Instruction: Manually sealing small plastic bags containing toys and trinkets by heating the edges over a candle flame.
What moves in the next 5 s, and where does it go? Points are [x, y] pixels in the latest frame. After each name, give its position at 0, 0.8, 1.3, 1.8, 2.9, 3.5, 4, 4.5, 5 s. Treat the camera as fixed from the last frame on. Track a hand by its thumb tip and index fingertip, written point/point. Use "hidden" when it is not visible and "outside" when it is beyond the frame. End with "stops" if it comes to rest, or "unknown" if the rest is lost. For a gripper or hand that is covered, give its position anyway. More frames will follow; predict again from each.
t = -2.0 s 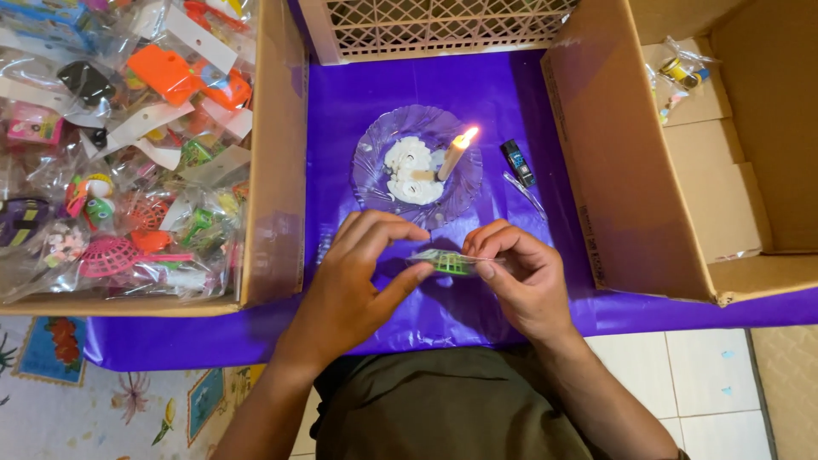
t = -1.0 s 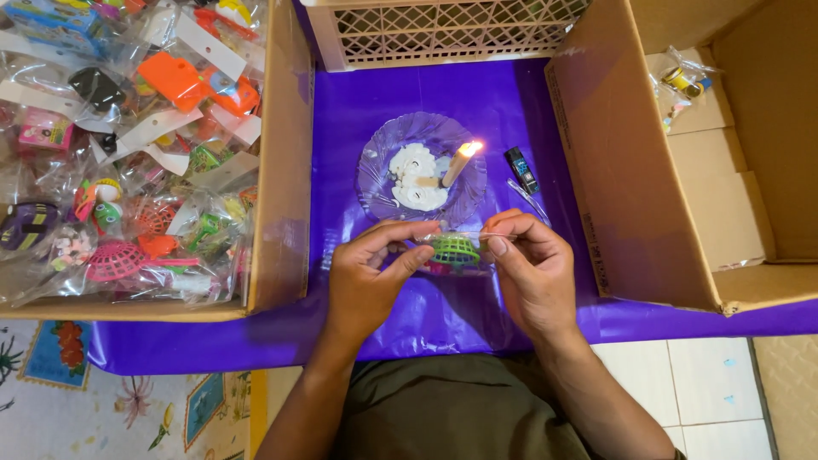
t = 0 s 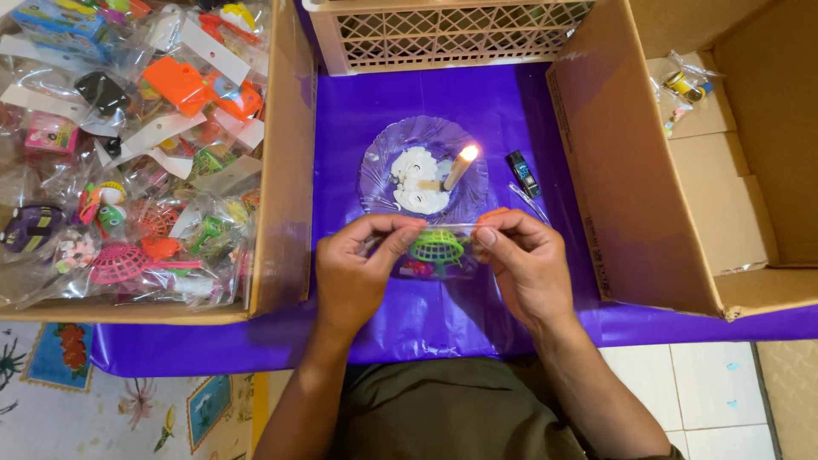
clear bag with green toy net and red toy: [436, 253] [442, 244] [438, 231] [433, 224] [460, 220] [486, 220] [470, 227] stops
left hand: [417, 225]/[417, 221] [400, 201]/[397, 200] [393, 182]/[392, 187] [382, 173]/[383, 184] [410, 164]/[408, 177] [439, 155]/[436, 169] [457, 190]/[449, 196] [449, 199]/[442, 203] [435, 160]/[438, 172]
right hand: [481, 232]/[482, 229] [478, 188]/[478, 195] [476, 175]/[476, 182] [467, 165]/[466, 175] [492, 152]/[485, 173] [523, 155]/[513, 174] [511, 197]/[507, 197] [515, 207]/[499, 171] [488, 170]/[486, 181]

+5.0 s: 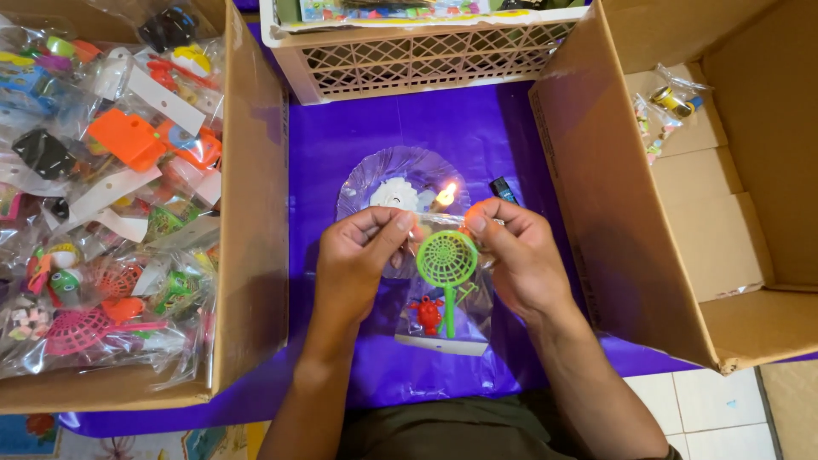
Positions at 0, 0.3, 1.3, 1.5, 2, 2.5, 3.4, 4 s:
clear bag with green toy net and red toy: [446, 281] [439, 270] [478, 269] [486, 279] [475, 283] [460, 282] [439, 259] [468, 272]
left hand: [410, 212]/[414, 222] [400, 197]/[407, 212] [447, 193]/[448, 207] [466, 201]/[462, 223] [467, 258]/[461, 261] [451, 242]/[453, 254] [423, 189]/[427, 202] [461, 205]/[455, 212]
right hand: [468, 218]/[466, 228] [458, 202]/[455, 214] [501, 203]/[494, 211] [518, 215]/[508, 224] [496, 259]/[492, 258] [466, 259]/[463, 248] [468, 206]/[469, 213] [503, 223]/[502, 228]

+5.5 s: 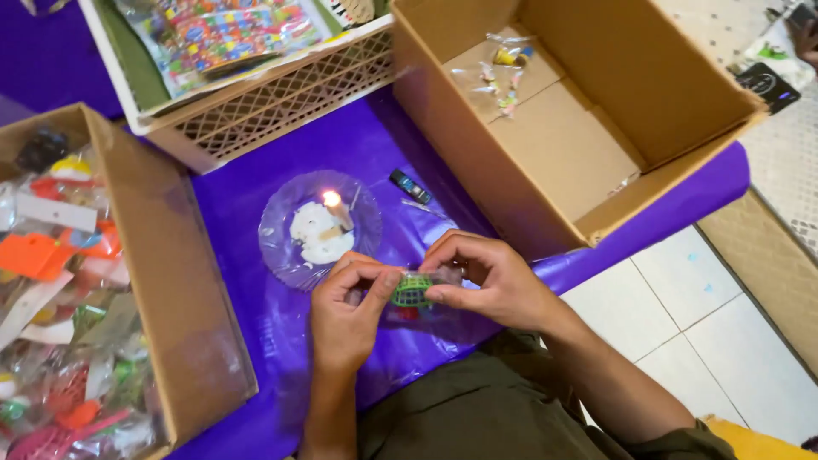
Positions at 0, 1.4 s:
clear bag with green toy net and red toy: [413, 295] [515, 92]
left hand: [397, 269]/[401, 270] [428, 293]/[426, 266]
right hand: [426, 292]/[425, 275] [593, 79]/[617, 34]

